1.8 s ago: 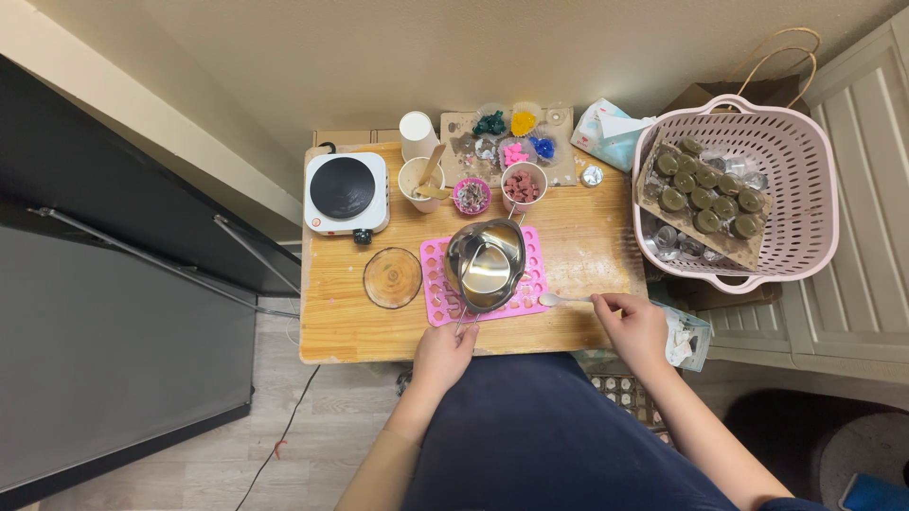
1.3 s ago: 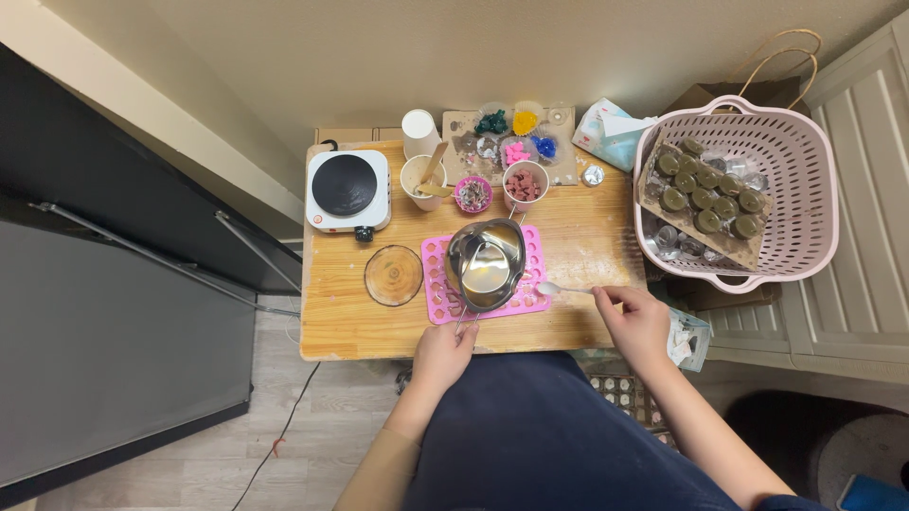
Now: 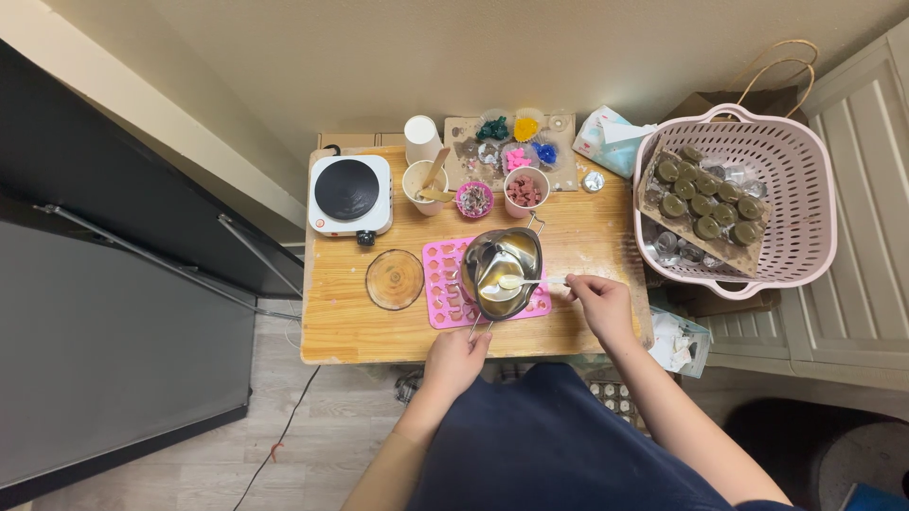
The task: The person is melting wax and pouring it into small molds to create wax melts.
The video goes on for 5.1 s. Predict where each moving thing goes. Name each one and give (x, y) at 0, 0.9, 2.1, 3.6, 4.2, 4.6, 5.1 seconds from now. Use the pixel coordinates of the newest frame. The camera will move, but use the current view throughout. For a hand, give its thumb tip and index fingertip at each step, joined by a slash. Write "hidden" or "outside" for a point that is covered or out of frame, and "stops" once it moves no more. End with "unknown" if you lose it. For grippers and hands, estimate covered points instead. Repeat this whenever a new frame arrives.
stainless steel melting pot: (501, 274) (484, 266) (485, 268) (491, 272) (494, 273) (492, 273) (483, 273)
white plastic spoon: (528, 282) (557, 291) (564, 289) (527, 271) (517, 285) (523, 281) (548, 281)
right hand: (571, 278)/(566, 287) (602, 290)/(597, 303) (589, 292)/(592, 294) (561, 274)/(562, 272) (556, 279)/(551, 288) (566, 277)/(561, 287) (592, 279)/(587, 294)

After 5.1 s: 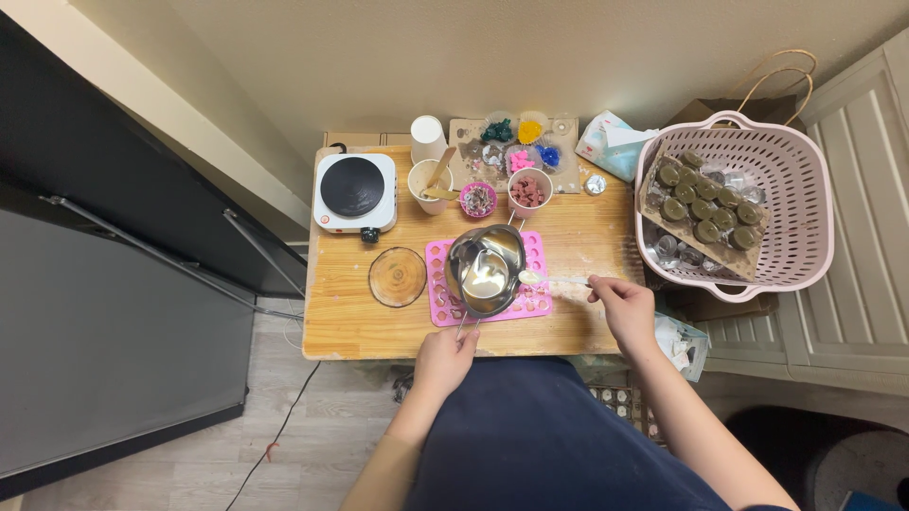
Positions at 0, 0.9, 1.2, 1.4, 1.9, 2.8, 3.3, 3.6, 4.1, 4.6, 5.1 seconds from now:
white plastic spoon: (550, 281) (562, 279) (557, 278) (558, 274) (531, 259) (515, 273) (526, 266) (541, 267) (560, 275) (561, 269) (558, 265)
right hand: (594, 279)/(589, 294) (588, 279)/(593, 282) (579, 283)/(583, 286) (583, 280)/(587, 281) (567, 264)/(569, 263) (554, 267)/(551, 274) (568, 264)/(565, 279) (583, 264)/(579, 278) (600, 274)/(596, 282) (594, 264)/(595, 270) (580, 269)/(584, 272)

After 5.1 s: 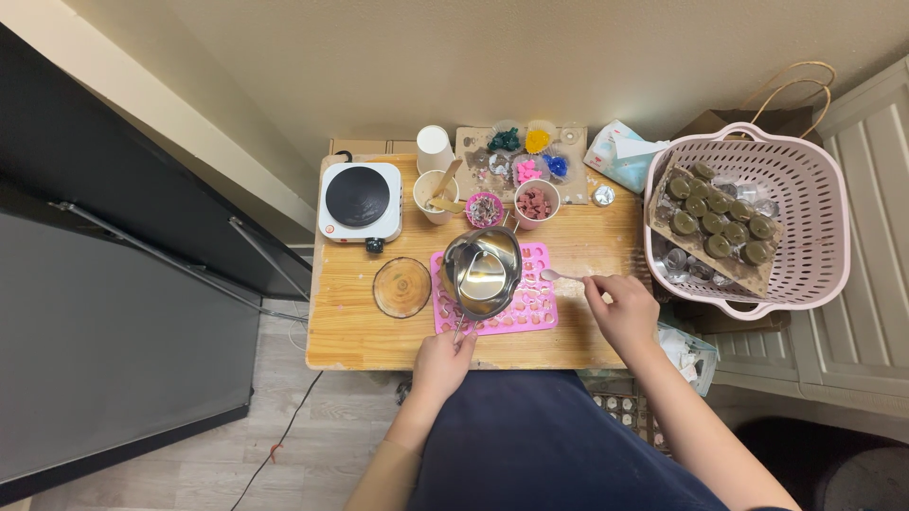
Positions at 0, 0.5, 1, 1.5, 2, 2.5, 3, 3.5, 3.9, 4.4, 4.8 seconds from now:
stainless steel melting pot: (481, 274) (484, 273) (491, 275) (501, 273) (500, 273) (490, 271) stops
white plastic spoon: (565, 277) (562, 276) (548, 270) (531, 279) (530, 278) (548, 272) (563, 270) (568, 266) (567, 263) (563, 261) (535, 264)
right hand: (588, 281)/(592, 284) (584, 284)/(589, 285) (583, 276)/(586, 275) (564, 276)/(564, 279) (570, 274)/(566, 286) (592, 272)/(586, 282) (605, 270)/(600, 279) (606, 261)/(606, 270) (595, 262)/(600, 264) (589, 266)/(592, 270) (569, 267)/(572, 268)

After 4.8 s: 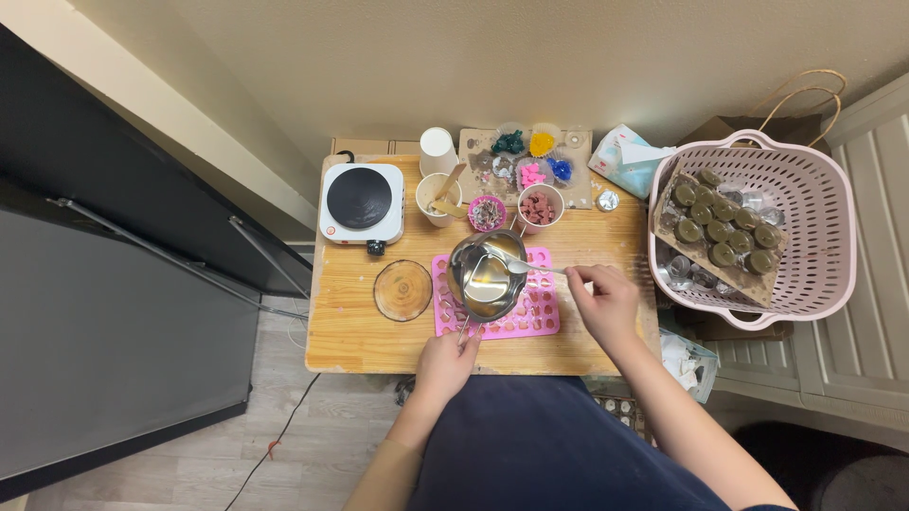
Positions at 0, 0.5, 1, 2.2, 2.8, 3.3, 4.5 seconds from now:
stainless steel melting pot: (487, 277) (493, 277) (490, 276) (467, 279) (468, 279) (469, 278) (384, 220)
white plastic spoon: (535, 268) (519, 285) (525, 279) (571, 260) (567, 259) (564, 255) (450, 215)
left hand: (479, 333)/(466, 352) (482, 337)/(471, 354) (480, 335)/(468, 353) (464, 338)/(455, 355) (465, 339)/(456, 355) (465, 338)/(454, 359) (395, 286)/(398, 309)
right hand: (570, 272)/(573, 273) (556, 281)/(554, 287) (567, 276)/(562, 287) (608, 260)/(603, 269) (598, 257)/(600, 264) (596, 257)/(598, 261) (492, 210)/(492, 219)

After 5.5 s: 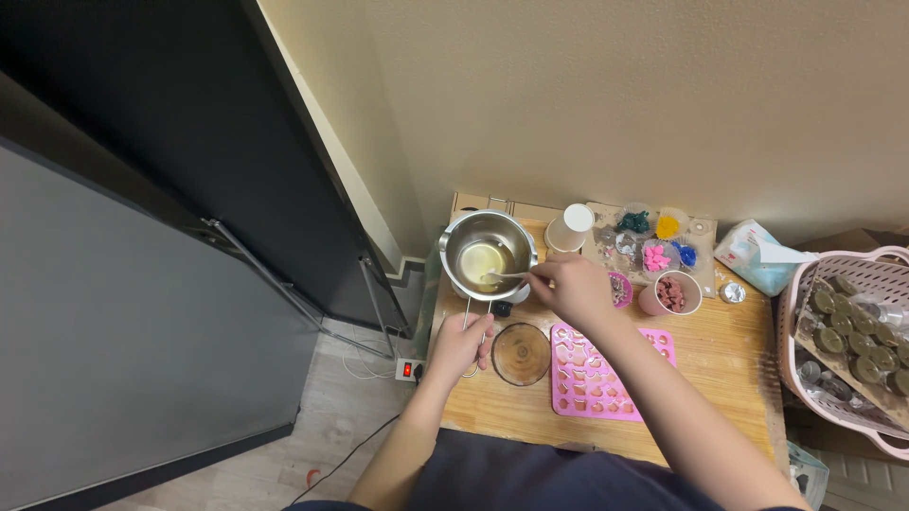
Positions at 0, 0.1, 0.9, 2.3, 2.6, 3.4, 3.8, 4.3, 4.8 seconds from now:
white plastic spoon: (508, 275) (501, 268) (514, 262) (533, 273) (538, 269) (583, 282) (575, 283) (570, 294) (570, 294)
left hand: (490, 316)/(488, 337) (488, 313)/(487, 334) (489, 311)/(486, 330) (495, 310)/(494, 329) (494, 310)/(495, 324) (470, 315)/(461, 307) (462, 317)/(447, 308) (514, 374)/(500, 365) (540, 387)/(534, 390)
right hand: (527, 277)/(535, 278) (520, 268)/(528, 270) (533, 266)/(541, 268) (559, 285)/(565, 287) (577, 280)/(578, 278) (617, 280)/(623, 285) (606, 277)/(612, 278) (671, 324)/(673, 326) (691, 384)/(687, 383)

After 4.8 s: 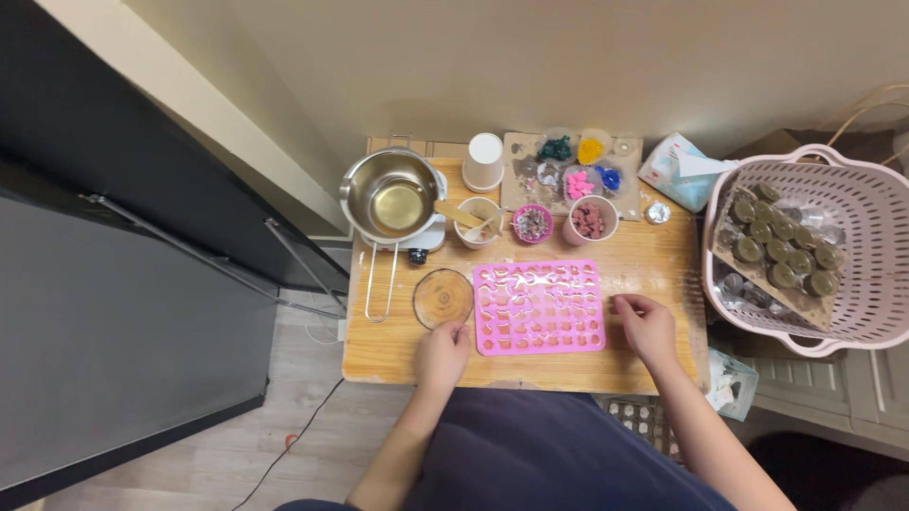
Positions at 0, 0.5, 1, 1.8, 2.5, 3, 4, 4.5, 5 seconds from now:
pink silicone mold tray: (538, 308) (538, 308) (537, 313) (546, 310) (570, 301) (581, 295) stops
paper cup of reddish wax pieces: (591, 220) (591, 220) (591, 220) (591, 220) (591, 220) (591, 220) (583, 222) (557, 180) (538, 163)
left hand: (466, 326)/(463, 330) (472, 329)/(470, 333) (473, 332)/(469, 336) (481, 325)/(477, 328) (505, 313)/(502, 316) (517, 306)/(513, 310) stops
right hand: (619, 300)/(618, 300) (603, 306)/(602, 308) (603, 313)/(599, 313) (608, 311)/(608, 313) (633, 306)/(632, 307) (644, 302)/(643, 302) (573, 248)/(595, 185) (553, 200)/(572, 144) (527, 184)/(545, 133)

